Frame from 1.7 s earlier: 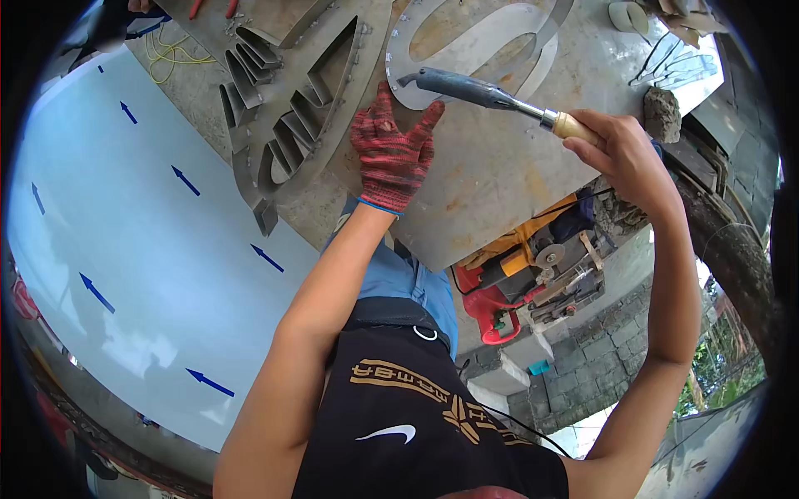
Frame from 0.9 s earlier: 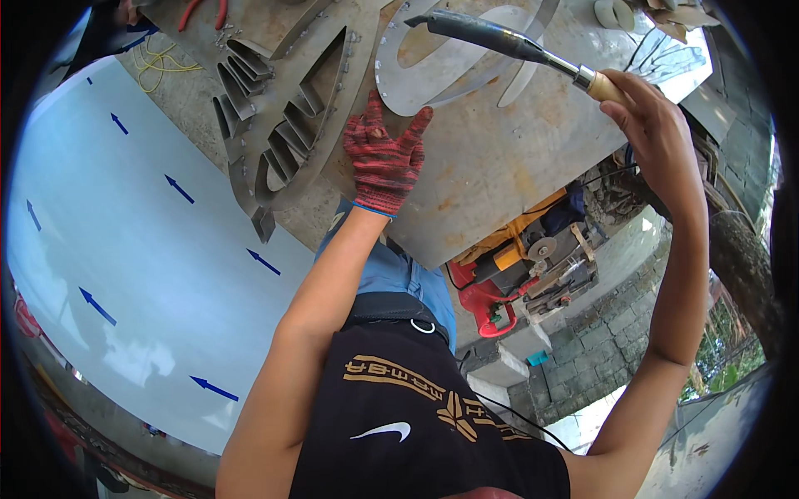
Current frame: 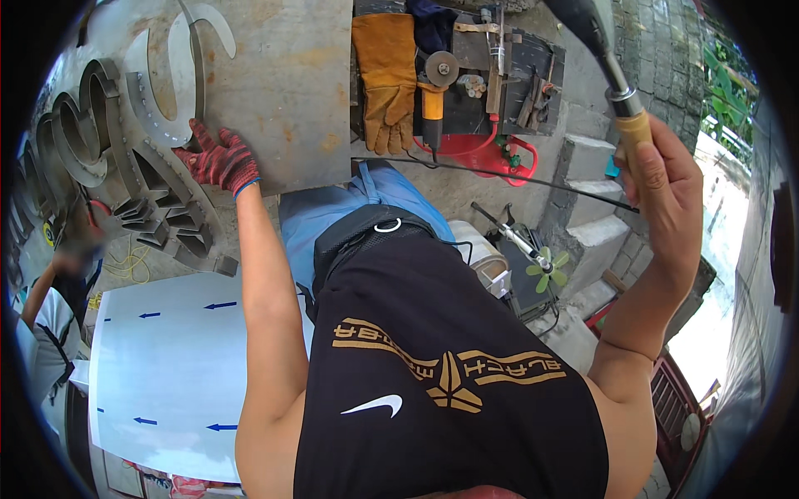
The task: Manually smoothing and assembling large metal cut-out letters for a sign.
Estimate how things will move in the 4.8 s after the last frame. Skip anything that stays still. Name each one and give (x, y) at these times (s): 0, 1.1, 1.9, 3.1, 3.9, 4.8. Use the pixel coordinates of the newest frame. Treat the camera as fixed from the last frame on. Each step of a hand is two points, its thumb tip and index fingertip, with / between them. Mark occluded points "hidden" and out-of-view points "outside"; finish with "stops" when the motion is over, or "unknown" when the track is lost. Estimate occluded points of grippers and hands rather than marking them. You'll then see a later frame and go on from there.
soldering iron with wooden handle: (605, 56) (529, 172) (638, 413) (202, 84) stops
long curved metal strip: (200, 62) (220, 97) outside (212, 22) (215, 32) (217, 36)
left hand: (226, 127)/(192, 116) (232, 116)/(197, 104) (225, 107)/(209, 80) (241, 132)/(208, 113) stops
right hand: (643, 142)/(623, 112) (545, 262)/(534, 231) (572, 444)/(597, 355) (244, 52)/(247, 36) (231, 53)/(230, 40) (231, 53)/(228, 39)

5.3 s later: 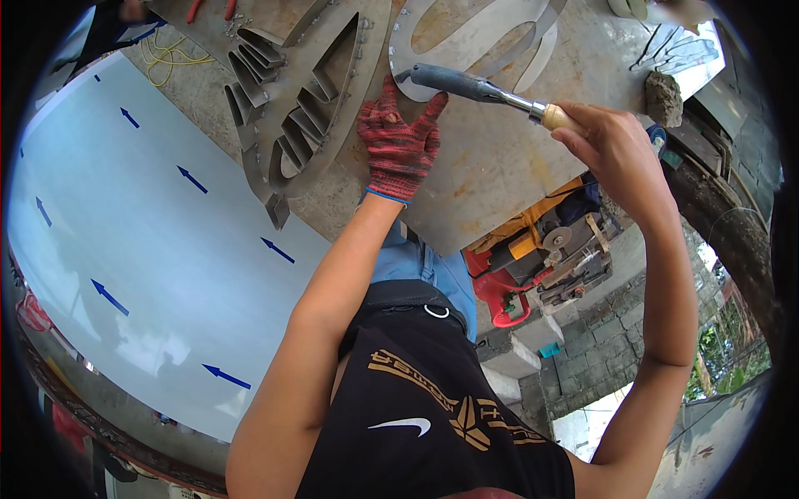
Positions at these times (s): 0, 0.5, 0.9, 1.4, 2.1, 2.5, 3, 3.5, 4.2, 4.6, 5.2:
soldering iron with wooden handle: (499, 95) (496, 92) (495, 93) (503, 94) (507, 100) (575, 108) (682, 177) (649, 140) (634, 130) (640, 134) (633, 134)
long curved metal strip: (518, 50) (519, 49) (517, 48) (519, 50) (521, 51) (527, 51) outside stops
left hand: (430, 130)/(448, 92) (429, 129)/(447, 93) (431, 131)/(447, 93) (430, 129)/(446, 92) (426, 132)/(448, 95) (414, 121)/(412, 82) (403, 123)/(381, 76) (356, 133)/(334, 92) (343, 243)/(334, 229) (311, 266)/(307, 258) (289, 265)/(288, 257)
right hand: (562, 134)/(566, 112) (562, 128)/(566, 109) (563, 125)/(565, 108) (565, 122)/(569, 105) (566, 138)/(568, 113) (599, 173)/(601, 160) (608, 179)/(612, 177) (598, 129)/(602, 138) (597, 112)/(602, 124) (599, 119)/(601, 134) (612, 118)/(628, 158)

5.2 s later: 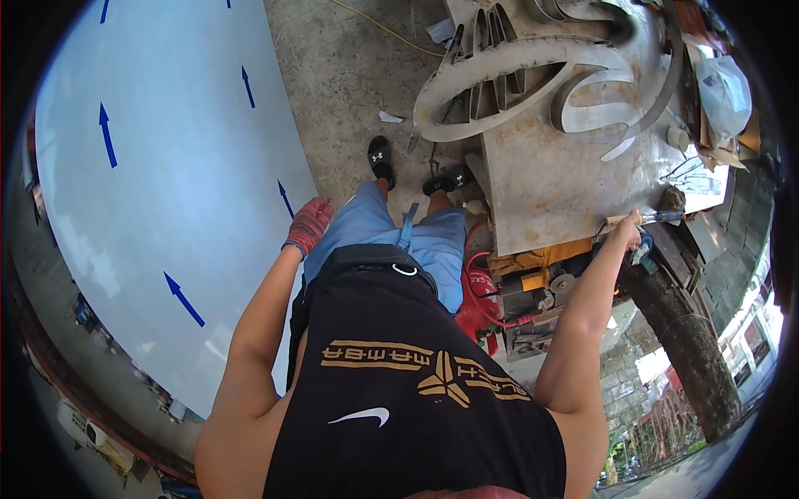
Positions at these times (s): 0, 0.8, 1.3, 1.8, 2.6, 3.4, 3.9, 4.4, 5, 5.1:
yellow extension socket with cord: hidden hidden hidden (481, 100) (494, 117) (397, 147) (364, 183) (376, 184) (361, 160) (358, 146)
black power cord: hidden hidden hidden hidden hidden (443, 212) (443, 212) (443, 212) (419, 217) (432, 229)
left hand: (329, 209)/(329, 202) (336, 160)/(335, 153) (366, 128)/(359, 115) (458, 113)/(456, 89) (481, 125)/(483, 112) (385, 165)/(387, 140) (348, 203)/(352, 166) (364, 198)/(360, 166) (346, 173)/(349, 144) (343, 157)/(346, 128)
right hand: (633, 207)/(631, 239) (593, 283)/(595, 302) (534, 277)/(542, 283) (469, 323)/(474, 327) (473, 262)/(476, 265) (438, 298)/(443, 294) (447, 281)/(455, 264) (445, 254)/(465, 228) (422, 252)/(429, 246) (444, 273)/(450, 271)

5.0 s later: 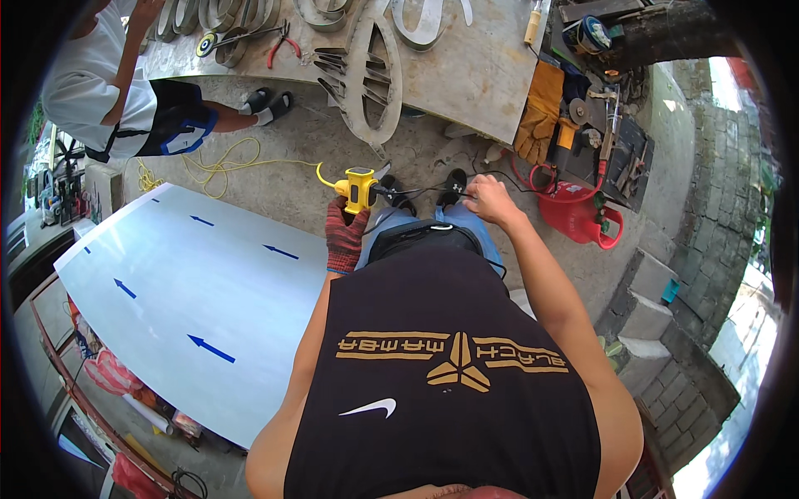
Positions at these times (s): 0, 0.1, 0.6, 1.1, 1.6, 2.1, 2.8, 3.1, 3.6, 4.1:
yellow extension socket with cord: (357, 190) (344, 183) (280, 105) (267, 33) (295, 8) (306, 14) stops
black power cord: (443, 190) (458, 186) (443, 111) (424, 64) (408, 60) (404, 100) (368, 46) (361, 28) stops
left hand: (366, 209)/(352, 197) (352, 202)/(338, 190) (291, 124)/(270, 116) (276, 55)/(254, 51) (302, 26)/(285, 21) (315, 33)/(300, 24) (279, 83)/(265, 83) (285, 134)/(277, 132) (282, 170)/(276, 168) (289, 174)/(284, 172)
right hand: (468, 204)/(468, 196) (494, 197)/(498, 193) (520, 128)/(524, 122) (476, 91)/(481, 90) (443, 84)/(449, 86) (427, 129)/(432, 114) (360, 75)/(361, 68) (316, 59)/(317, 59) stops

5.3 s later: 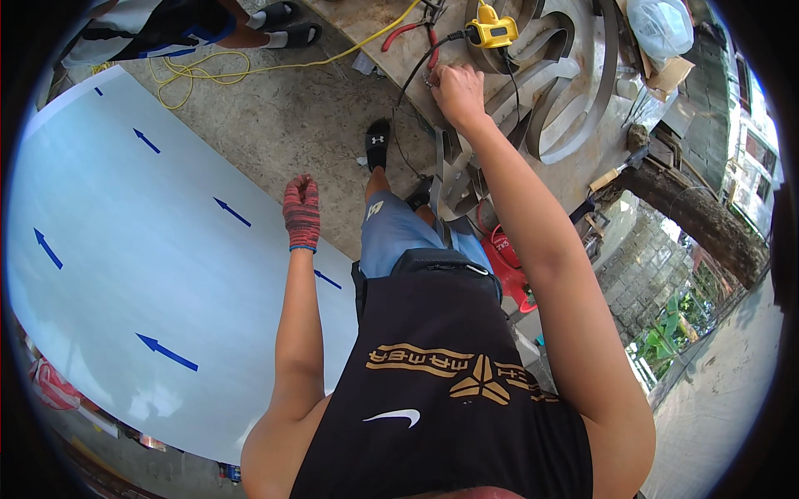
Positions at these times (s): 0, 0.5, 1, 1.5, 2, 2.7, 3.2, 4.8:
long curved metal strip: (608, 77) (608, 77) (608, 77) (608, 77) (608, 77) (608, 77) (608, 77) (599, 110)
small solder bits: (432, 80) (432, 81) (434, 76) (512, 131) (549, 181) (556, 172) stops
left hand: (312, 183)/(308, 177) (315, 186)/(312, 181) (302, 192)/(299, 185) (298, 216)/(294, 210) (372, 233)/(365, 224) (428, 229)/(421, 219) (511, 190)/(501, 185) (534, 151)/(516, 161)
right hand: (435, 90)/(437, 79) (427, 89)/(440, 83) (432, 83)/(437, 78) (500, 128)/(503, 127) (539, 177)/(541, 176) (562, 166)/(559, 161) (547, 160)/(549, 150) (551, 147)/(543, 139)

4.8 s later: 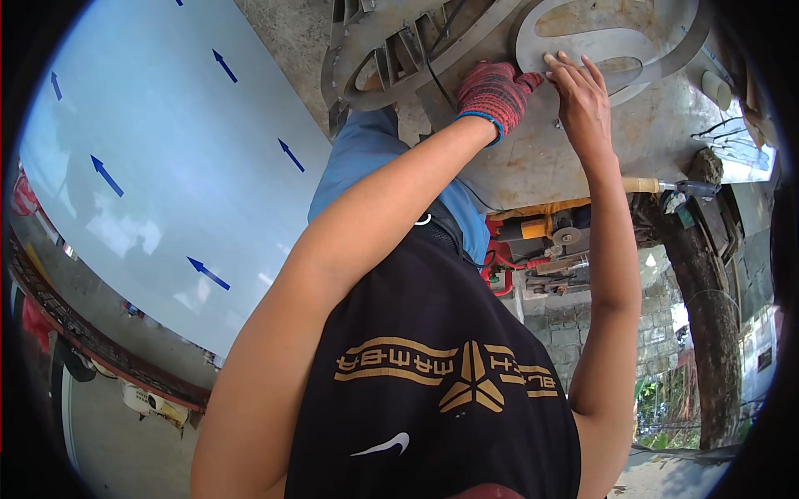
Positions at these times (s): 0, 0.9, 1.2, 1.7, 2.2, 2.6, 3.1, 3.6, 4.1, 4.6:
long curved metal strip: (662, 69) (611, 83) (605, 81) (608, 81) (610, 82) (614, 83) (641, 78) stops
left hand: (535, 75)/(508, 84) (523, 76)/(494, 80) (516, 69)/(490, 69) (517, 67)/(494, 64) (519, 69)/(493, 67) (525, 68)/(498, 66) (518, 70)/(494, 67) (519, 71)/(498, 68) (511, 67)/(491, 66) (500, 63)/(483, 65)
right hand: (562, 78)/(552, 60) (606, 133)/(610, 126) (573, 147)/(577, 139) (561, 123)/(566, 120) (570, 120)/(574, 117) (563, 121)/(570, 115) (558, 85)/(566, 81) (517, 48)/(522, 46) (698, 123)/(696, 124) (709, 96)/(710, 102)

